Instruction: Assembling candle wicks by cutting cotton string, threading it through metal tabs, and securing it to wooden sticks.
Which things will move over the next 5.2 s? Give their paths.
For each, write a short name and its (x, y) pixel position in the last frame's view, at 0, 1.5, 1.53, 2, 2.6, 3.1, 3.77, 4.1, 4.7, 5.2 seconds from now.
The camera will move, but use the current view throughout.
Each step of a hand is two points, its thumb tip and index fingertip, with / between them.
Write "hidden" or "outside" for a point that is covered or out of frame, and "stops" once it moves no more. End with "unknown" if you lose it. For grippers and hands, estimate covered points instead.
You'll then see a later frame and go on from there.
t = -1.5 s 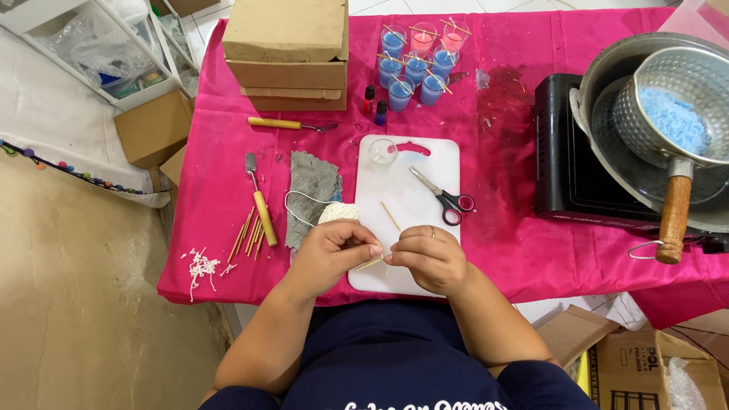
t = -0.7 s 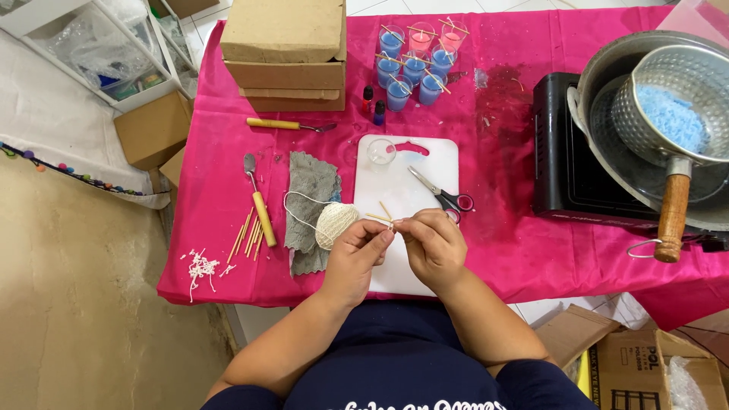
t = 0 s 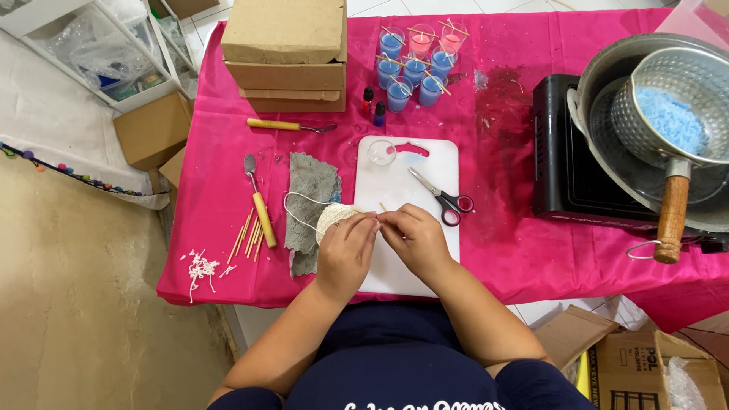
thin wooden stick: (376, 216) (374, 238) (377, 240) (384, 243) (382, 241) (380, 248) stops
white cotton wick string: (377, 219) (376, 234) stops
left hand: (377, 225)/(376, 222) (381, 245)/(374, 235) (380, 245)/(374, 236) (374, 237)/(370, 230) (372, 235)/(369, 237) (376, 245)/(372, 243) (377, 247)/(372, 233) (376, 244)/(371, 234) (368, 238)/(366, 236) (369, 241)/(369, 244)
right hand: (381, 219)/(379, 218) (383, 243)/(381, 244) (383, 243)/(381, 245) (374, 233)/(377, 230) (373, 229)/(380, 223) (373, 238)/(375, 235) (374, 241)/(377, 237) (374, 237)/(378, 233) (369, 230)/(376, 223) (373, 235)/(375, 215)

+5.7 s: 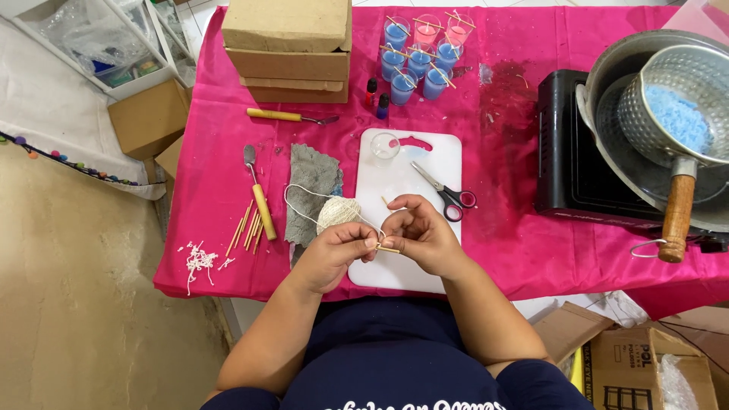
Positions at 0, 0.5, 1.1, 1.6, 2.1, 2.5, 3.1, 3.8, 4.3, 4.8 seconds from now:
thin wooden stick: (385, 248) (386, 241) (392, 254) (392, 250) (392, 243) (386, 239) (362, 224) (380, 217) (385, 234) (381, 250)
white cotton wick string: (380, 237) (380, 238) (384, 242) (384, 244) (384, 235) (374, 238) (358, 216) (368, 224) (375, 234) (386, 248)
left hand: (376, 241)/(377, 243) (373, 229)/(375, 236) (382, 243)/(381, 238) (379, 235)/(379, 236) (375, 234)/(376, 244) (361, 230)/(368, 244) (355, 216)/(359, 221) (358, 216)/(363, 217) (380, 236)/(379, 229) (371, 256)/(357, 261)
right hand: (384, 247)/(391, 207) (384, 234)/(394, 236) (386, 245)/(402, 252) (392, 242)/(414, 252) (392, 235)/(413, 245) (388, 241)/(414, 243) (375, 227)/(370, 207) (375, 229)/(374, 228) (380, 237)/(380, 234) (377, 251)/(375, 247)

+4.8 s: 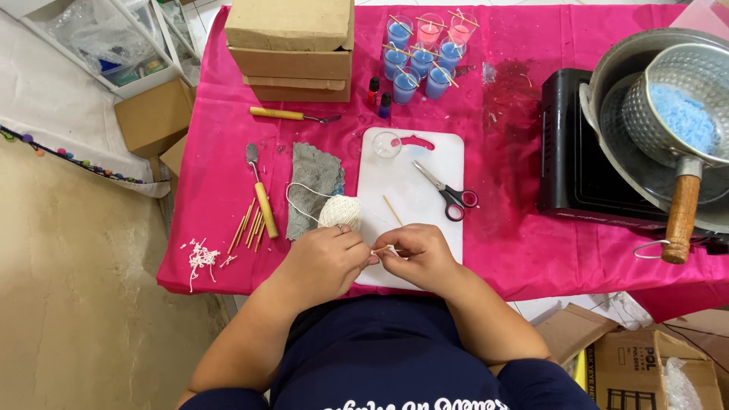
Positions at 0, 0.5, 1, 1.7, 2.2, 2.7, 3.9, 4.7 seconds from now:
thin wooden stick: (383, 249) (390, 238) (397, 229) (396, 240) (392, 215) (416, 190) (408, 219) (408, 223)
white cotton wick string: (387, 248) (379, 242) (382, 236) (387, 237) (383, 219) (410, 191) (407, 216) (406, 220)
clear shot glass: (387, 146) (387, 146) (387, 146) (387, 146) (387, 146) (389, 143) (393, 221) (394, 227)
left hand: (372, 256)/(359, 261) (363, 274)/(352, 284) (392, 250)/(380, 227) (382, 231)/(387, 233) (385, 225)/(380, 216) (395, 172)/(384, 126) (410, 236)/(412, 217) (410, 237)/(413, 224)
right hand: (378, 251)/(376, 247) (390, 235)/(389, 237) (399, 234)/(395, 229) (389, 237)/(390, 235) (395, 222)/(393, 218) (422, 190)/(421, 190) (414, 219)/(415, 215) (411, 221)/(413, 212)

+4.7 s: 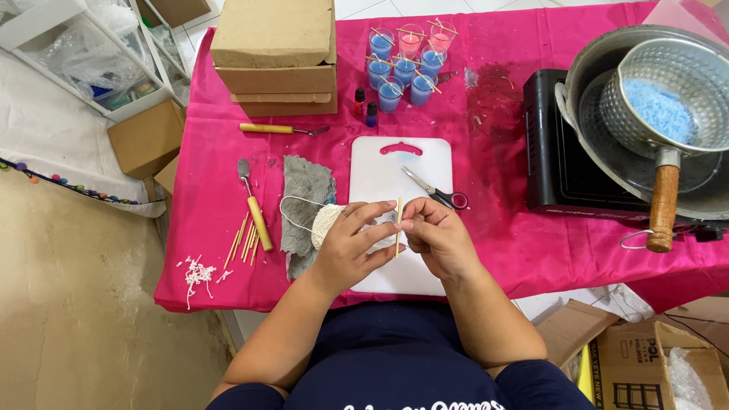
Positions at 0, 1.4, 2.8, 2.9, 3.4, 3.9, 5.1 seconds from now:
thin wooden stick: (399, 227) (349, 219) (383, 204) (404, 218) (396, 215) (388, 212) (360, 231)
white cotton wick string: (398, 224) (377, 227) (405, 216) (411, 211) (402, 208) (398, 214) (359, 217)
clear shot glass: (383, 231) (365, 234) (350, 209) (354, 181) (372, 158) (365, 155) (365, 155)
left hand: (400, 240)/(402, 227) (365, 238)/(348, 216) (372, 208)/(358, 186) (367, 187)/(355, 161) (375, 179)/(381, 152) (396, 212)/(398, 205) (367, 216)/(371, 218)
right hand: (402, 225)/(403, 216) (393, 236)/(395, 232) (425, 215)/(426, 214) (424, 207)/(427, 205) (408, 211)/(407, 210) (404, 214)/(403, 211) (437, 210)/(449, 200)

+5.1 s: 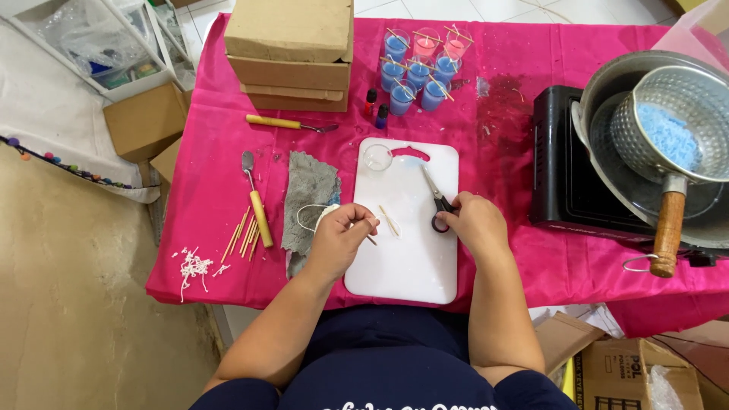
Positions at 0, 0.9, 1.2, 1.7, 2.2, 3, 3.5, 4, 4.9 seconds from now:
thin wooden stick: (367, 235) (352, 225) (356, 233) (358, 234) (369, 231) (388, 219) (402, 169) (377, 167) (374, 153)
white cotton wick string: (367, 221) (365, 210) (365, 218) (368, 220) (374, 213) (393, 225) (399, 178) (380, 169) (377, 158)
black-handled scissors: (439, 199) (411, 247) (404, 245) (405, 242) (418, 211) stops
left hand: (375, 221)/(379, 223) (362, 214)/(363, 217) (368, 218)/(366, 222) (369, 220)/(369, 224) (371, 215)/(374, 210) (367, 204)/(366, 189) (373, 199)/(368, 181) (390, 178)/(388, 175) (359, 175)/(356, 150)
right hand: (442, 217)/(454, 208) (421, 285)/(414, 256) (412, 281)/(407, 249) (411, 275)/(410, 248) (432, 235)/(431, 228) (400, 222)/(401, 222) (420, 172)/(420, 172) (399, 165)/(399, 164) (393, 154)/(391, 152)

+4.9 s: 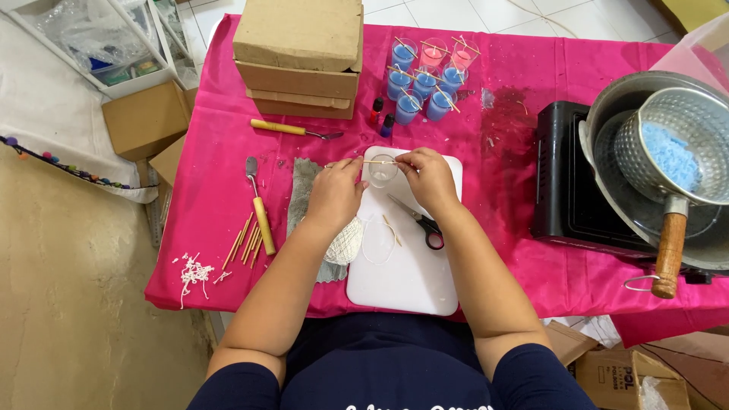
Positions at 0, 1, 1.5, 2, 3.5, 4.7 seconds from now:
cardboard box with flap lid: (298, 56) (298, 56) (298, 56) (298, 56) (290, 45) (293, 32)
left hand: (365, 183)/(362, 159) (364, 185)/(364, 160) (355, 188)/(354, 160) (354, 187)/(351, 159) (249, 66)/(239, 36) (320, 64)/(310, 38)
right hand: (399, 163)/(397, 161) (401, 165)/(399, 161) (379, 190)/(382, 141) (378, 175)/(381, 126) (358, 84)/(350, 42) (340, 67)/(329, 47)

